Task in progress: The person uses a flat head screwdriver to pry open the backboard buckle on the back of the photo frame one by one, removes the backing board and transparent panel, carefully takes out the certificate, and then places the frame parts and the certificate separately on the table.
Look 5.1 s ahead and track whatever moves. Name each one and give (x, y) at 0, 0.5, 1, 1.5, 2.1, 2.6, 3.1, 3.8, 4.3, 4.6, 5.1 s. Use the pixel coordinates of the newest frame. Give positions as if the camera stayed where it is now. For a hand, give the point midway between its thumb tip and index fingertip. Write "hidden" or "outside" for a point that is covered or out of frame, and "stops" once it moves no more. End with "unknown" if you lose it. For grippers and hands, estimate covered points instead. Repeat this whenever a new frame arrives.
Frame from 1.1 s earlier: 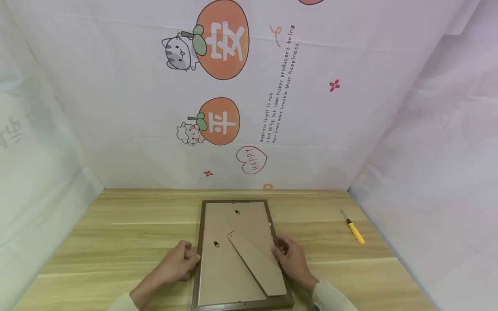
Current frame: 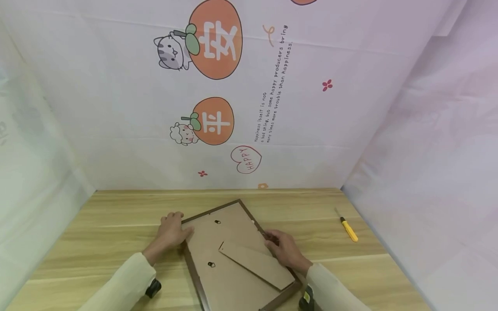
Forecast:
brown wooden photo frame: (237, 257) (231, 263) (229, 266) (228, 265) (226, 261) stops
brown backing board with stand: (237, 257) (231, 262) (230, 265) (230, 265) (227, 259) stops
left hand: (192, 221) (193, 227) (196, 236) (194, 237) (184, 242) (183, 249) (180, 252) (178, 256) stops
right hand: (269, 238) (263, 238) (261, 238) (263, 240) (277, 231) (284, 229) (282, 232) (281, 233) (282, 232) (277, 226) (229, 255)

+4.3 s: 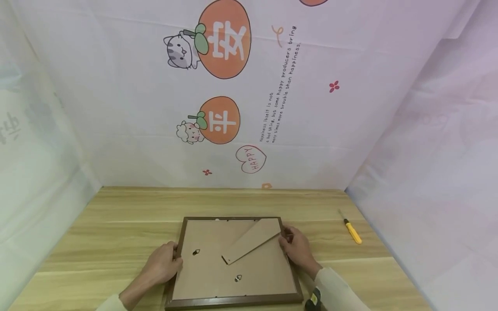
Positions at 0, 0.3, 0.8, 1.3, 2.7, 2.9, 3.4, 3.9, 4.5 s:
brown backing board with stand: (234, 257) (234, 257) (233, 257) (234, 256) (228, 260) (227, 269) (233, 274) (233, 274) (229, 279)
right hand: (285, 233) (281, 226) (234, 254) (235, 253) (231, 257) (232, 263) (238, 258) (261, 242) (263, 249)

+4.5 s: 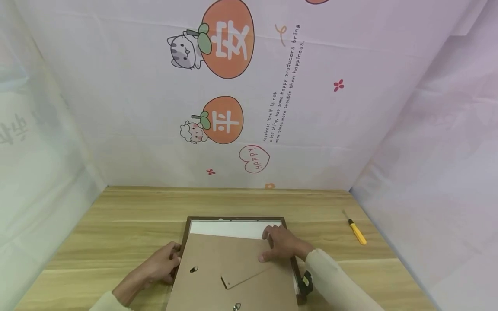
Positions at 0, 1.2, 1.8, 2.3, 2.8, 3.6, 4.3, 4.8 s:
brown backing board with stand: (233, 279) (252, 245) (304, 213) (319, 226) (322, 231) stops
right hand: (267, 249) (297, 227) (347, 223) (359, 242) (362, 245) (362, 249) (361, 249) (344, 237)

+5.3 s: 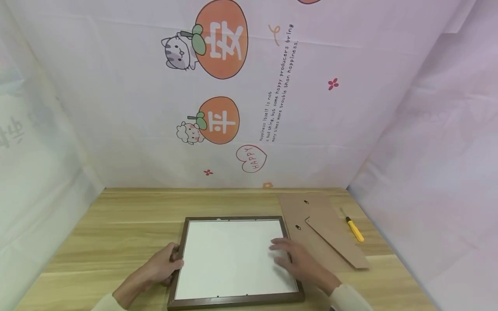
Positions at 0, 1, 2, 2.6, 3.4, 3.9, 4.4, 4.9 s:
brown wooden photo frame: (235, 260) (233, 268) (234, 270) stops
pink-bordered certificate: (235, 257) (232, 267) (232, 269) (233, 269) (231, 261) (230, 264) (245, 214) (245, 197)
left hand: (186, 255) (184, 261) (183, 265) (183, 265) (183, 266) stops
right hand: (278, 254) (260, 283) (258, 288) (262, 300) (289, 268) (288, 260) (295, 211) (288, 192)

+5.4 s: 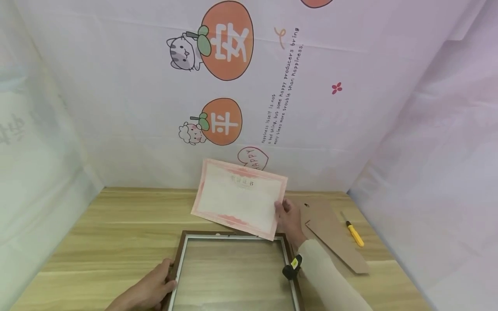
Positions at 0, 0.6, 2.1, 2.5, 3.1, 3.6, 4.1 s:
pink-bordered certificate: (240, 198) (236, 200) (236, 213) stops
left hand: (182, 273) (181, 273) (182, 276) (182, 276) (181, 276) (185, 275) (228, 306)
right hand: (281, 202) (278, 218) (282, 223) (281, 223) (281, 232) (283, 237) (283, 237)

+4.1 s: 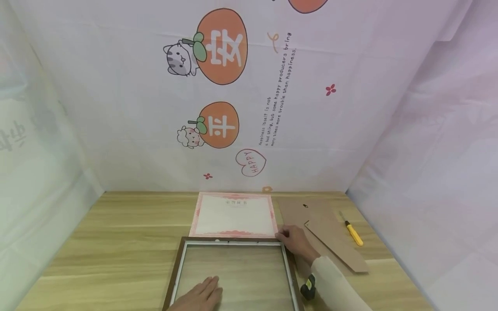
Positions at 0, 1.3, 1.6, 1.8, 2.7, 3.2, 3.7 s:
transparent panel: (233, 281) hidden (233, 277) (232, 273) (148, 233) (132, 254) (132, 264)

